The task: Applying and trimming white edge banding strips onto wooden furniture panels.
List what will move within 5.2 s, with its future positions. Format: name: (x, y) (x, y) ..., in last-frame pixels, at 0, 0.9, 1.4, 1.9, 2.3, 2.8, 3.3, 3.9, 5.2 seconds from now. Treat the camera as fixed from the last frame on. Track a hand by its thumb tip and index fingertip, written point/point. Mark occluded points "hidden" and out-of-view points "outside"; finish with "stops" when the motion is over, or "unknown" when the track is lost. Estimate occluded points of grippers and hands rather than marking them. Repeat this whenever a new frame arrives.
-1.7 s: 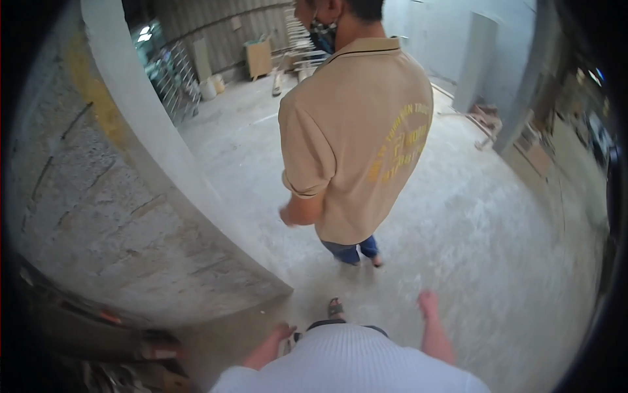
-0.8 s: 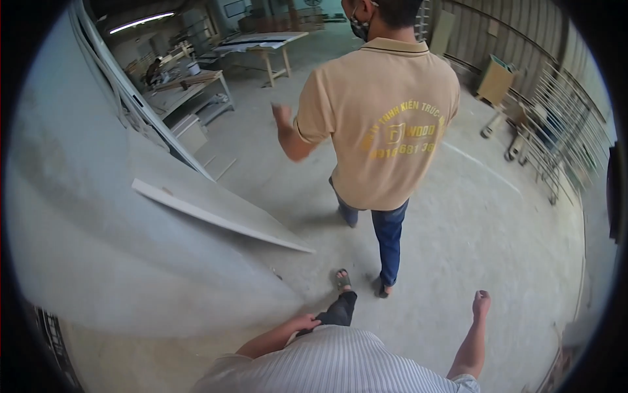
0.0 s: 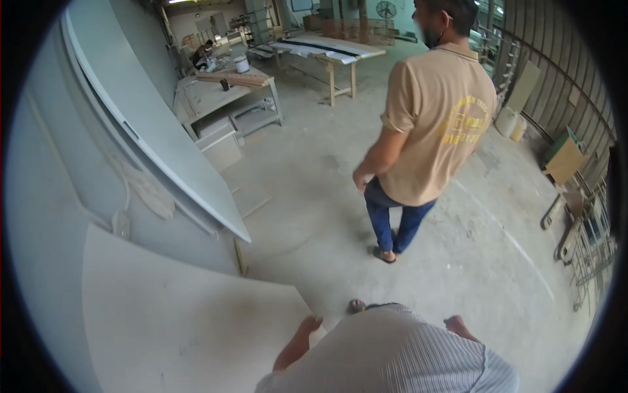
left hand: (325, 318)/(319, 315) (270, 150)/(270, 152) (277, 150)/(275, 157) (277, 80)/(276, 82) (279, 68)/(279, 70) (255, 59)/(255, 60) (245, 59)/(246, 61) stops
right hand: (447, 329)/(450, 335) (364, 193)/(366, 195) (319, 101)/(321, 103) (329, 109)/(329, 111) (324, 91)/(326, 92) (298, 66)/(298, 67) (287, 60)/(287, 62) (260, 53)/(257, 53) (248, 43)/(247, 43)

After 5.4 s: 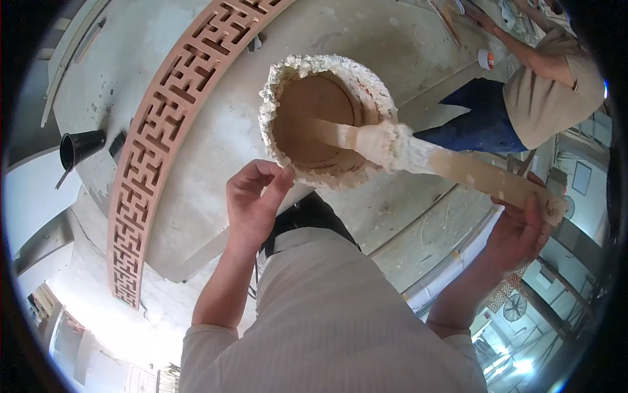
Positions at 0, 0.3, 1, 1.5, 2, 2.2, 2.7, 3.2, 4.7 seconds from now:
putty-coated wooden stirring stick: (420, 156) (451, 164) (448, 185) (427, 216) (432, 190) (431, 191) (423, 201) (420, 211) (369, 178)
left hand: (289, 170)/(286, 176) (292, 170)/(288, 176) (283, 166)/(283, 175) (280, 158)/(284, 173) (283, 154)/(286, 164) (283, 152)/(287, 166) (282, 151)/(286, 162) (284, 143)/(286, 156) (294, 151)/(291, 168)
right hand: (537, 202)/(541, 180) (570, 230)/(568, 205) (535, 277)/(539, 257) (485, 305)/(488, 293) (475, 298)/(484, 282) (471, 297)/(478, 281) (460, 300)/(466, 286) (450, 310)/(457, 296) (389, 281)/(407, 249)

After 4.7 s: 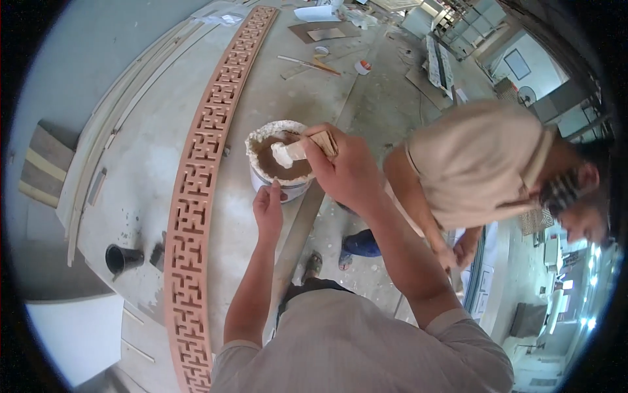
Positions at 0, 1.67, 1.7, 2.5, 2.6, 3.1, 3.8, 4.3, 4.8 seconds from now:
putty-coated wooden stirring stick: (300, 150) (253, 180) (253, 180) (253, 180) (253, 180) hidden hidden hidden hidden
left hand: (274, 183)/(279, 195) (328, 277)/(322, 272) (329, 277)/(323, 271) (322, 270)/(311, 270) (331, 260)/(322, 259) (348, 224)/(343, 227) (392, 182)/(386, 181) (397, 182)/(393, 180) (396, 186)/(391, 184)
right hand: (306, 145)/(307, 138) (349, 317)/(350, 319) (352, 316)/(351, 318) (408, 248)/(405, 250) (411, 247)/(408, 248) (456, 243)/(456, 240) (456, 234)/(461, 239) (460, 233)/(464, 239) (463, 234)/(465, 240)

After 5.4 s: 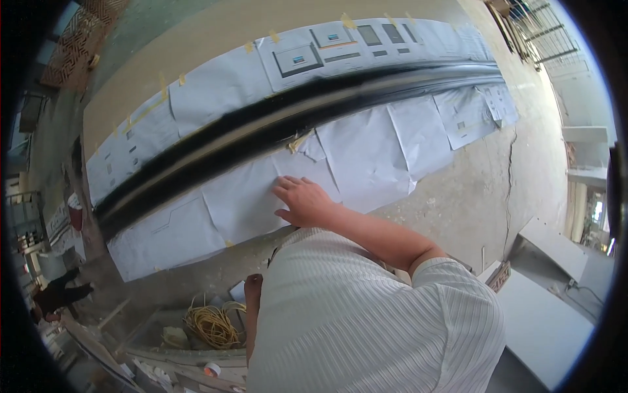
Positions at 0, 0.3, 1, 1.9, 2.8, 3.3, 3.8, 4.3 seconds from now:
left hand: (261, 275)/(258, 274) (259, 270)/(256, 269) (257, 270)/(254, 269) (256, 272)/(253, 269) (267, 269)/(262, 271) (275, 273)/(271, 275) (281, 279)/(279, 281) (254, 289)/(257, 290)
right hand: (280, 211)/(279, 191) (280, 213)/(280, 192) (279, 214)/(279, 194) (278, 213)/(282, 195) (285, 204)/(278, 178) (274, 218)/(261, 194) (269, 214)/(259, 192) (201, 253)/(184, 235)

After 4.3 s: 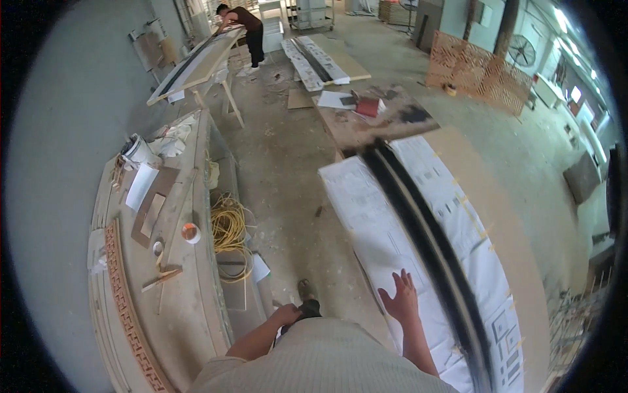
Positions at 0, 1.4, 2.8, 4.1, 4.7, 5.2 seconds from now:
left hand: (303, 311)/(297, 311) (251, 174)/(250, 179) (245, 111)/(243, 117) (235, 99)/(234, 104) (237, 97)/(237, 103) (214, 65)/(213, 67)
right hand: (382, 291)/(396, 274) (286, 135)/(293, 132) (302, 92)/(303, 94) (266, 77)/(268, 79) stops

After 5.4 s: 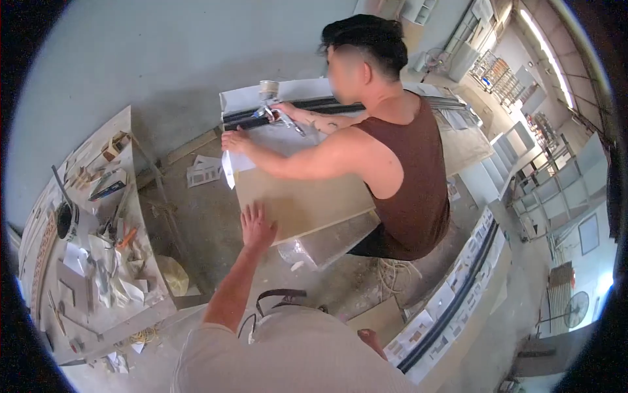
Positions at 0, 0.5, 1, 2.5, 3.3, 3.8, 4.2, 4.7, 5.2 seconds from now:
left hand: (274, 220)/(262, 204) (299, 246)/(291, 224) (283, 240)/(269, 219) (352, 203)/(344, 185) (352, 202)/(344, 185) (349, 205)/(343, 187) (319, 228)/(314, 209) (281, 233)/(273, 215) (285, 232)/(278, 215)
right hand: (365, 336)/(365, 335) (358, 333)/(360, 336) (352, 338)/(352, 336) (400, 233)/(403, 228) (378, 215)/(385, 198) (360, 229)/(362, 208) (347, 246)/(352, 231) (343, 312)/(345, 301) (365, 317)/(364, 312)

